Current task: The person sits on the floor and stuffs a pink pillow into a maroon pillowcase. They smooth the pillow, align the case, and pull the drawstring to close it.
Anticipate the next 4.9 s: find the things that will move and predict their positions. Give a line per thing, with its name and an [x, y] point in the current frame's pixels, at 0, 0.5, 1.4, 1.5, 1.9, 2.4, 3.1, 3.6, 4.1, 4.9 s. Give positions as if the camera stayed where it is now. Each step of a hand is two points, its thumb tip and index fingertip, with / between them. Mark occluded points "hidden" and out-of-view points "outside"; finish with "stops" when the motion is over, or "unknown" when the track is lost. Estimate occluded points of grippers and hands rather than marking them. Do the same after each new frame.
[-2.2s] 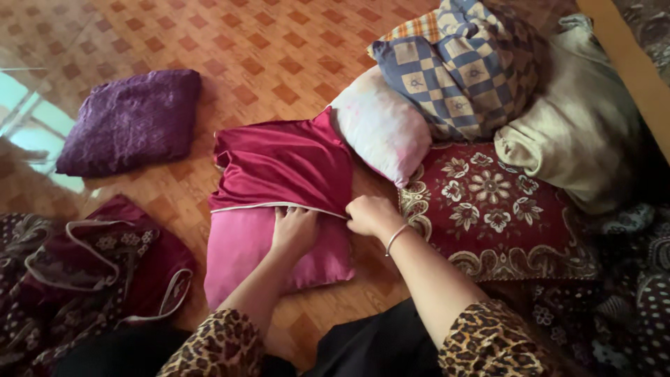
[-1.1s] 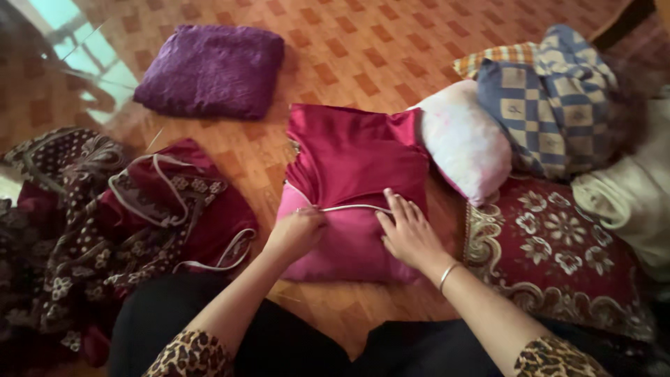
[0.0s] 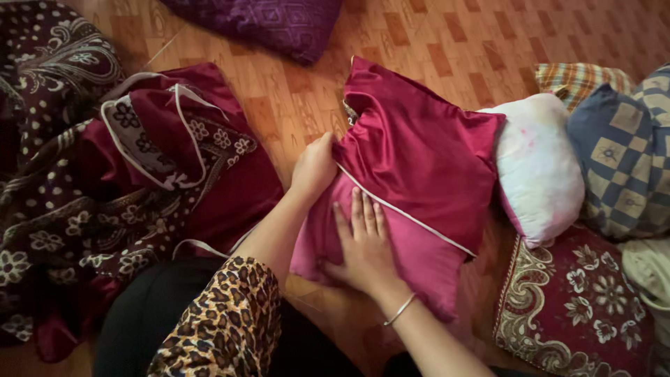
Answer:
pink pillow: [372, 241] [404, 227] [407, 237] [411, 240] [411, 244] [386, 235] [380, 232] [359, 223] [341, 200] [358, 205]
maroon satin pillowcase: [417, 155] [413, 140] [420, 146] [423, 150] [425, 152] [422, 158] [446, 168] [431, 162] [432, 157] [418, 152]
left hand: [329, 152]/[334, 142] [330, 172]/[335, 164] [355, 219]/[360, 189] [371, 229]/[378, 196] [384, 246]/[405, 226] [394, 258]/[415, 232] [419, 262]/[428, 228] [423, 258]/[424, 244] [428, 219]/[426, 201] [324, 181]/[323, 150]
right hand: [321, 261]/[338, 200] [353, 211]/[368, 176] [465, 230]/[480, 208] [466, 229]/[477, 209] [486, 222]/[487, 220] [465, 219]/[459, 224] [473, 255]/[479, 243] [454, 251]/[447, 251] [445, 258]/[440, 259] [410, 249]/[423, 221]

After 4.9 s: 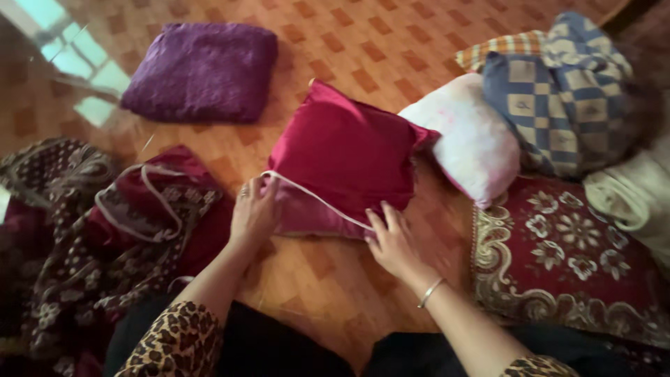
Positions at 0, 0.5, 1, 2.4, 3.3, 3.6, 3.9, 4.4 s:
pink pillow: [312, 214] [296, 210] [334, 218] [354, 231] [368, 243] [360, 252] stops
maroon satin pillowcase: [345, 155] [339, 147] [344, 155] [356, 171] [337, 173] [352, 173] stops
left hand: [279, 203]/[272, 179] [271, 181]/[272, 174] [293, 183]/[287, 186] [292, 204]/[293, 208] [313, 232]/[309, 229] [282, 205]/[286, 212] [293, 202]/[297, 213] [298, 196]/[298, 210]
right hand: [368, 237]/[370, 209] [344, 236]/[340, 208] [304, 238]/[289, 214] [414, 217]/[425, 208] [309, 256]/[313, 237] [309, 196]/[317, 191] [333, 186]/[341, 181] [344, 178]/[351, 172]

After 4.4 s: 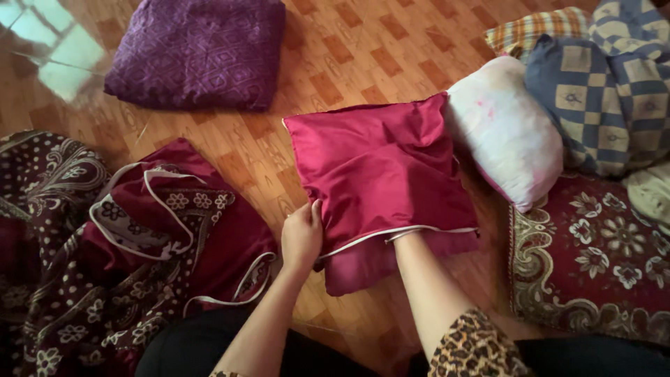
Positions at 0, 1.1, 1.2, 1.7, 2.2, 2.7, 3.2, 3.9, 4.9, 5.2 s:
pink pillow: [382, 259] [399, 238] [401, 234] [373, 243] [364, 252] [374, 251] [369, 256] [371, 255] [358, 257] [359, 257]
maroon satin pillowcase: [379, 173] [372, 162] [372, 159] [362, 160] [363, 163] [365, 162] [361, 168] [365, 170] stops
left hand: [318, 201]/[315, 215] [338, 214]/[315, 189] [341, 213]/[318, 186] [345, 225]/[329, 196] [347, 247]/[346, 203] [356, 227]/[345, 224] [324, 199]/[321, 188] [320, 203]/[316, 189] [317, 252]/[300, 222] [302, 243]/[298, 240]
right hand: [364, 176]/[370, 168] [332, 204]/[337, 189] [332, 206]/[336, 190] [394, 196]/[391, 192] [374, 238]/[384, 192] [390, 220]/[390, 206] [342, 149]/[351, 141] [356, 139]/[367, 120] [386, 253]/[397, 204] [377, 259]/[396, 213]

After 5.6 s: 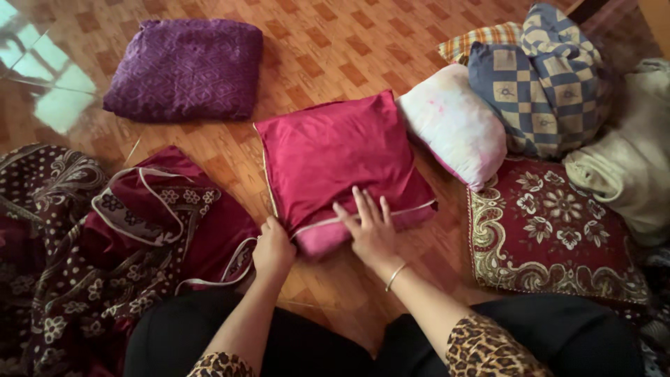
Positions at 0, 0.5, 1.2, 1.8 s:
pink pillow: [335, 232] [319, 204] [337, 218] [345, 219]
left hand: [289, 242]/[274, 224] [284, 228]/[274, 223] [323, 254]/[322, 252] [318, 250]/[319, 232]
right hand: [357, 227]/[334, 202] [345, 197]/[330, 175] [355, 249]/[344, 238] [373, 245]/[368, 234]

